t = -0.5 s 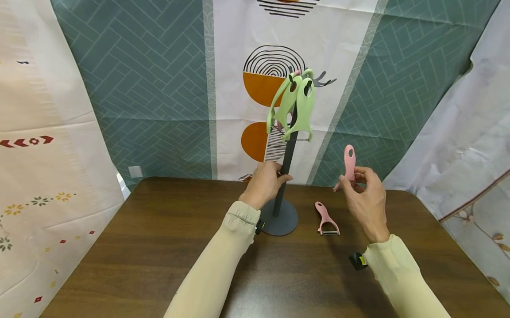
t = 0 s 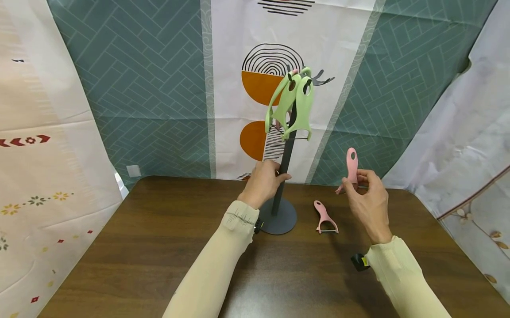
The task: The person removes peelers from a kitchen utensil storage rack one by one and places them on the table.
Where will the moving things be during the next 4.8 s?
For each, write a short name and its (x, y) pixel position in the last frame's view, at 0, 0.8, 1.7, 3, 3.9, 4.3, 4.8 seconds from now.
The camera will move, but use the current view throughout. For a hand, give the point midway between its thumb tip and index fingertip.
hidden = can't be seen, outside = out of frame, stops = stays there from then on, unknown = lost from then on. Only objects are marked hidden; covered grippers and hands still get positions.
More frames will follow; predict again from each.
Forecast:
pink peeler: (351, 172) (354, 181) (354, 190) (352, 199) (350, 205) (350, 206) (347, 208)
right hand: (347, 177) (350, 185) (350, 194) (351, 203) (348, 209) stops

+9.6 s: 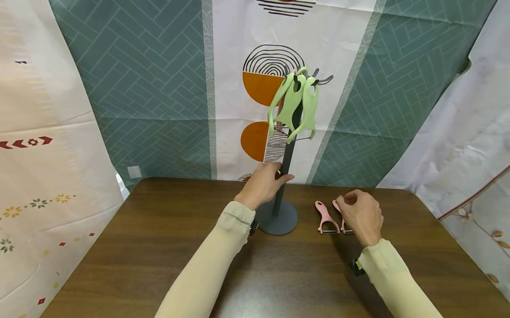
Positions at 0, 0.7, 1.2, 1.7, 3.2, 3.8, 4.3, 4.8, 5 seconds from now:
right hand: (340, 198) (341, 192) (341, 188) (339, 185) (334, 177) (334, 173) (331, 168) (330, 163) (329, 161)

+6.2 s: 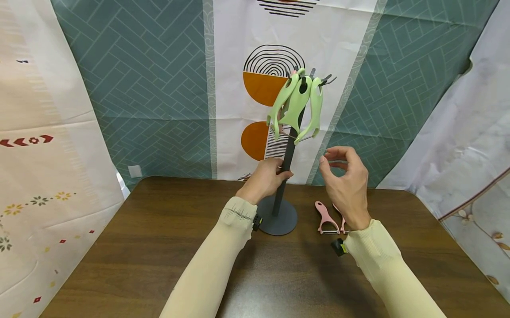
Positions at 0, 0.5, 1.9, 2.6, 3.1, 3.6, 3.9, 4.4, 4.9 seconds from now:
right hand: (323, 154) (321, 151) (317, 142) (315, 140) (314, 138) (312, 135) (312, 134) stops

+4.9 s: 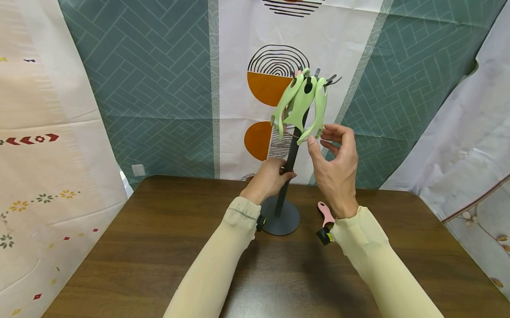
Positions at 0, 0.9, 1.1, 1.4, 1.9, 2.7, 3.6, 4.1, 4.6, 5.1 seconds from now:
green peeler: (320, 110) (319, 109) (319, 109) (319, 110) (319, 109) (320, 110) (322, 107) (324, 106) (325, 104) (326, 102)

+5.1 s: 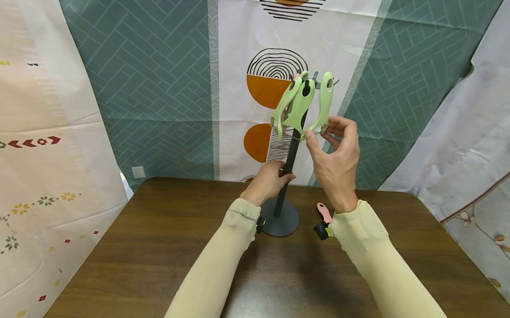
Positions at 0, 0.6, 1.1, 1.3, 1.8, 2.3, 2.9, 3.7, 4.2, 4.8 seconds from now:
green peeler: (324, 104) (327, 104) (330, 106) (331, 106) (333, 111) (336, 114) (341, 123) (342, 128) (343, 130) (346, 135)
right hand: (316, 125) (318, 124) (320, 126) (321, 126) (324, 130) (327, 133) (332, 140) (333, 143) (334, 146) (337, 149)

